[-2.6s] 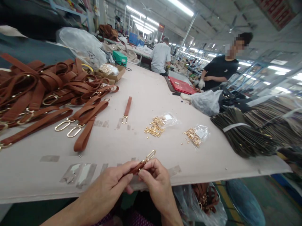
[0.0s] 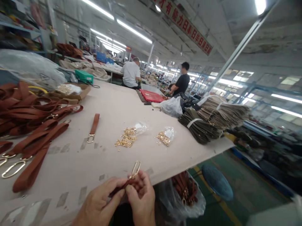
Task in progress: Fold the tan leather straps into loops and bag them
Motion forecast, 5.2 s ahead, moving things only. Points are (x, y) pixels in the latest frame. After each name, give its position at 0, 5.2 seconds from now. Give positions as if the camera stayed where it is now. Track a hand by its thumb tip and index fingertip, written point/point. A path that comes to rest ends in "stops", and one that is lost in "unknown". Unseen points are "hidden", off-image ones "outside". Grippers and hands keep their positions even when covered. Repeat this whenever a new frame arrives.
left hand: (127, 191)/(132, 187) outside

